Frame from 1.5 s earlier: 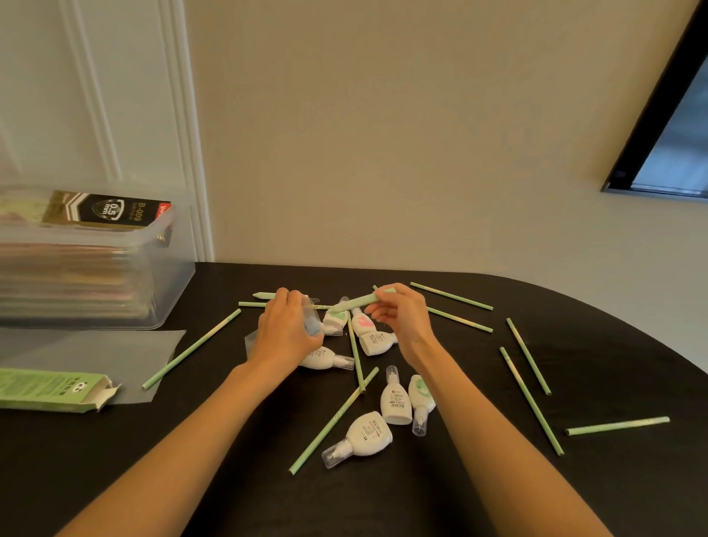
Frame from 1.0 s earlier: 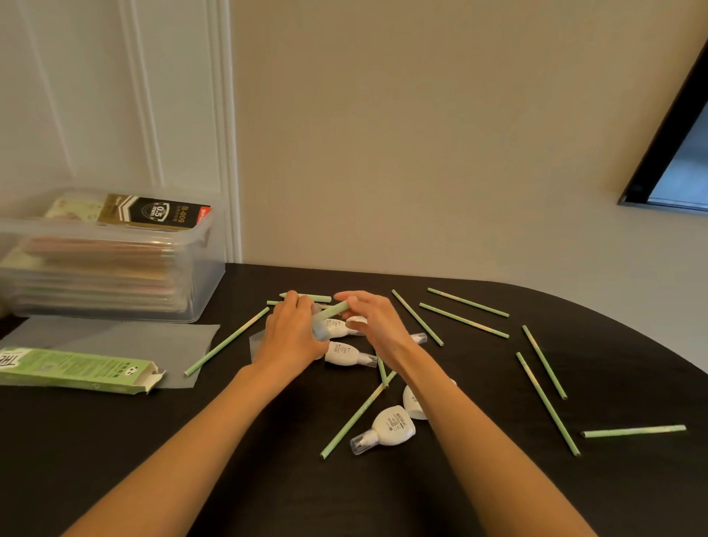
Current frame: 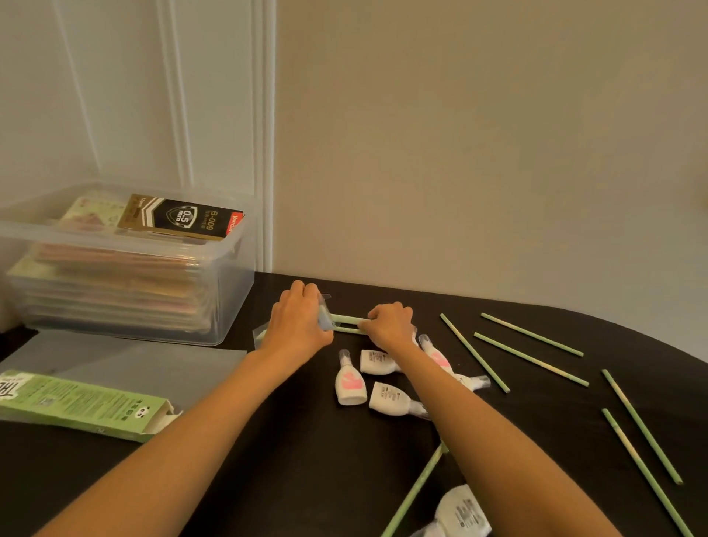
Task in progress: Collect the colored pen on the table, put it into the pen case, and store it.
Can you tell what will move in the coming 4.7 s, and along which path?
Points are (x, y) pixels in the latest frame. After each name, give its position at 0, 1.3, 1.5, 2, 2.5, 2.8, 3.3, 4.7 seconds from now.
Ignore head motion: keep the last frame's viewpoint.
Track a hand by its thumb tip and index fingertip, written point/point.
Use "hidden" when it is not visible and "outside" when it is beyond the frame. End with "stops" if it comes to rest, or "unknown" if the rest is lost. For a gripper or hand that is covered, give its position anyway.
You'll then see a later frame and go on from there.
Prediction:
clear plastic pen case: (294, 326) (377, 367) (373, 377) (360, 381) (362, 383) (345, 421) (318, 413) (338, 415)
pale green highlighter pen: (348, 320) (420, 326) (419, 335) (412, 340) (398, 347) (378, 366) (346, 380) hidden
left hand: (333, 324)/(321, 291) (402, 388)/(388, 336) (403, 401)/(385, 346) (383, 398)/(373, 356) (390, 397)/(376, 354) (392, 414)/(368, 349) (349, 412)/(334, 369) (319, 409)/(327, 391)
right hand: (361, 316)/(370, 313) (466, 307)/(455, 308) (468, 307)/(461, 307) (462, 305)/(454, 308) (428, 316)/(444, 302) (398, 328)/(396, 328) (372, 355)/(357, 353) (374, 438)/(369, 441)

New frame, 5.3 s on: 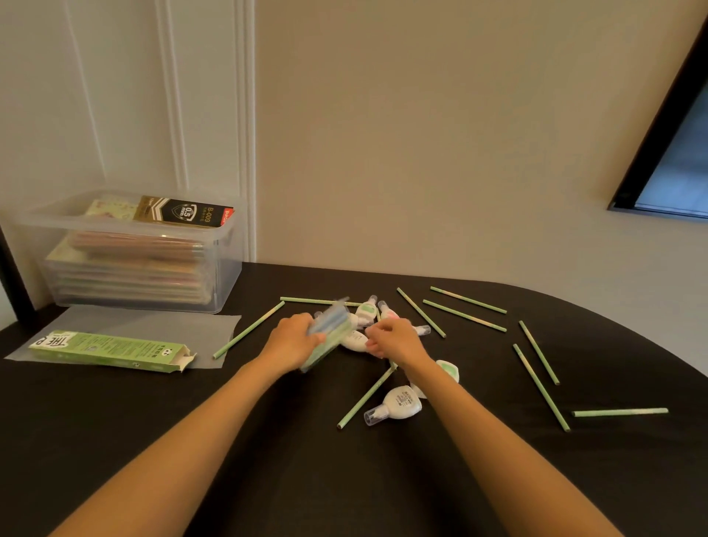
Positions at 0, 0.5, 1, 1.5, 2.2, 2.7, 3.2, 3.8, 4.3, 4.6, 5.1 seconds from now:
clear plastic pen case: (325, 335) (342, 349) (337, 359) (336, 354) (335, 358) (333, 361) (334, 347) (329, 250) (236, 184) (203, 178) (205, 197)
left hand: (324, 330)/(317, 330) (333, 337)/(343, 317) (334, 315)/(349, 315) (332, 317)/(346, 317) (327, 320)/(333, 313) (323, 328)/(327, 325) (315, 329)/(317, 322) (307, 243)/(304, 244) (205, 178)/(212, 182) (178, 180)/(186, 181) (189, 196)/(184, 194)
right hand: (369, 331)/(365, 336) (365, 313)/(356, 319) (357, 318)/(344, 316) (360, 316)/(346, 311) (349, 321)/(344, 320) (346, 338)/(344, 337) (365, 314)/(368, 320) (353, 248)/(348, 250) (259, 191)/(261, 184) (218, 186)/(227, 173) (226, 197)/(227, 194)

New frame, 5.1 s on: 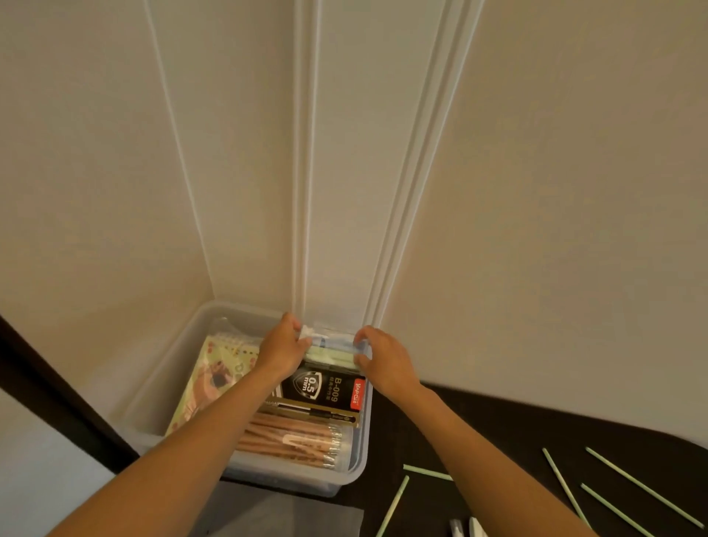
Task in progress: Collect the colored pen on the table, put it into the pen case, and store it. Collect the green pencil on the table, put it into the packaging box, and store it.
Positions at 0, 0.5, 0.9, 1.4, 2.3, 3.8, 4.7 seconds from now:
clear plastic pen case: (331, 350) (334, 354) (351, 375) (351, 375) hidden hidden hidden
left hand: (309, 335)/(302, 330) (301, 329)/(302, 344) (346, 350)/(347, 327) outside/(323, 516) outside outside outside
right hand: (354, 349)/(354, 335) (359, 351)/(356, 337) (410, 386)/(408, 355) (444, 523)/(439, 487) outside outside outside

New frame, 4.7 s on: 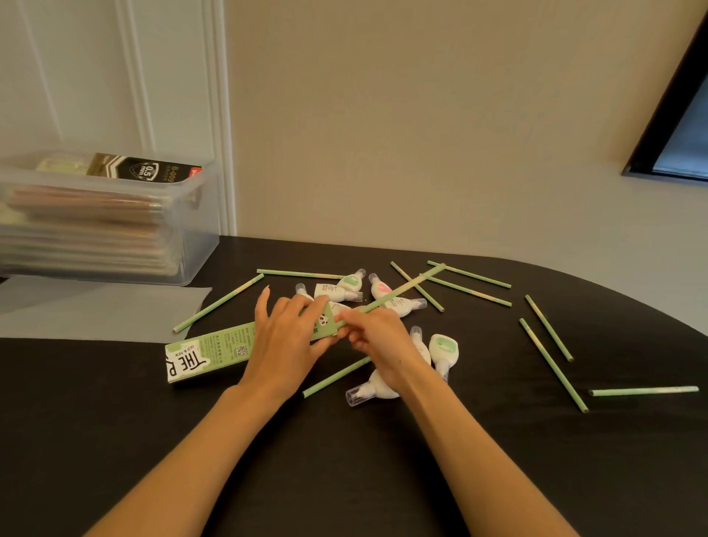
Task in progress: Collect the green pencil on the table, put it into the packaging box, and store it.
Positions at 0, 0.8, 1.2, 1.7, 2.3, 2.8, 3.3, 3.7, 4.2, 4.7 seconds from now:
green cardboard pencil box: (250, 343) (246, 342) (238, 344) (229, 347) (235, 346) (242, 348) (274, 338) (289, 330) (292, 331) (291, 339)
green pencil: (398, 290) (352, 305) hidden hidden hidden hidden hidden hidden hidden hidden
green pencil: (352, 369) (352, 369) (352, 369) (356, 360) (361, 320) (348, 308) hidden hidden hidden hidden
green pencil: (417, 287) (417, 287) (417, 287) (417, 287) (417, 287) (417, 287) (417, 287) (415, 286) (431, 308) (428, 288)
left hand: (328, 347)/(320, 306) (334, 327)/(322, 282) (327, 325)/(316, 278) (319, 326)/(308, 286) (329, 330)/(318, 286) (336, 328)/(323, 279) (355, 317)/(343, 277) (364, 319)/(356, 280) (367, 322)/(360, 282) (373, 327)/(363, 287)
right hand: (340, 311)/(331, 321) (374, 293)/(391, 272) (368, 302)/(356, 315) (364, 356)/(360, 350) (363, 324)/(343, 309) (370, 309)/(365, 277) (442, 297)/(445, 282) (438, 300)/(443, 299) (433, 314)/(444, 308) (421, 286)/(408, 288)

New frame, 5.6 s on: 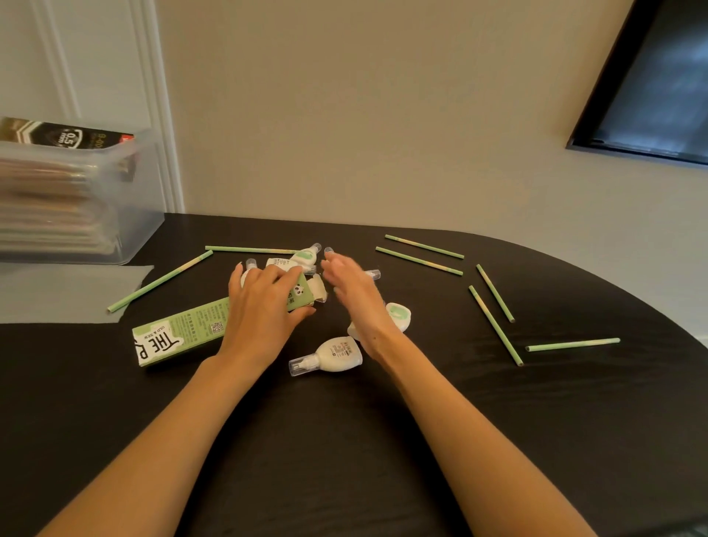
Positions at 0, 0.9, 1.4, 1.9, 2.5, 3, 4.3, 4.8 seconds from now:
green cardboard pencil box: (222, 319) (254, 301) (367, 310) (361, 309) (274, 306) (255, 315) (242, 316) (244, 319)
green pencil: (573, 344) (573, 344) (576, 346) (538, 335) (452, 299) (468, 278) (364, 269) hidden
green pencil: (496, 326) (496, 326) (496, 326) (496, 326) (449, 264) (469, 274) (359, 277) hidden
left hand: (314, 299)/(299, 257) (344, 294)/(337, 246) (459, 309)/(453, 259) (454, 304)/(446, 251) (370, 294)/(360, 245) (352, 297)/(339, 247) (335, 297)/(318, 254) (338, 298)/(321, 253)
right hand: (329, 262)/(316, 257) (382, 280)/(367, 270) (559, 332)/(581, 328) (525, 323)/(529, 323) (439, 283)/(445, 286) (430, 293)/(429, 294) (378, 255)/(399, 239) (383, 257)/(398, 244)

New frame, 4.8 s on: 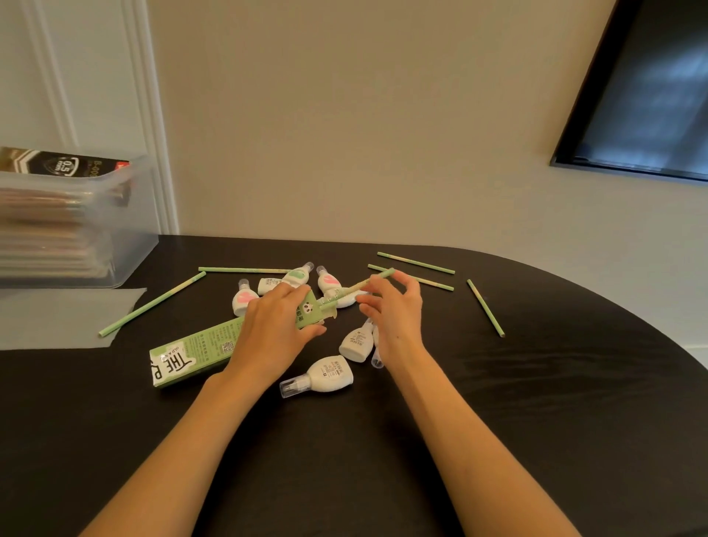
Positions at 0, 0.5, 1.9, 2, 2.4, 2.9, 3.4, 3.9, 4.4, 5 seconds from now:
green cardboard pencil box: (234, 340) (236, 342) (328, 279) (320, 279) (294, 287) (196, 320) (214, 330) (223, 333) (224, 332) (227, 339)
green pencil: (486, 308) (486, 308) (455, 276) (447, 276) (465, 279) (399, 294) (332, 312) (365, 285) (341, 289) (312, 307)
green pencil: (413, 278) (413, 278) (417, 274) (412, 275) (415, 246) (332, 292) hidden hidden hidden hidden
left hand: (328, 317)/(311, 273) (328, 315)/(311, 270) (397, 263)/(383, 239) (389, 264)/(375, 239) (369, 276)/(358, 246) (286, 318)/(279, 276) (302, 320)/(292, 273) (312, 329)/(309, 285) (312, 329)/(308, 281) (318, 329)/(311, 289)
right hand: (372, 276)/(387, 263) (339, 287)/(328, 288) (436, 282)/(445, 283) (431, 288)/(438, 290) (448, 268)/(441, 272) (385, 279)/(369, 283) (307, 295)/(299, 299) (372, 271)/(354, 277) (318, 290)/(309, 290) (321, 298)/(308, 313)

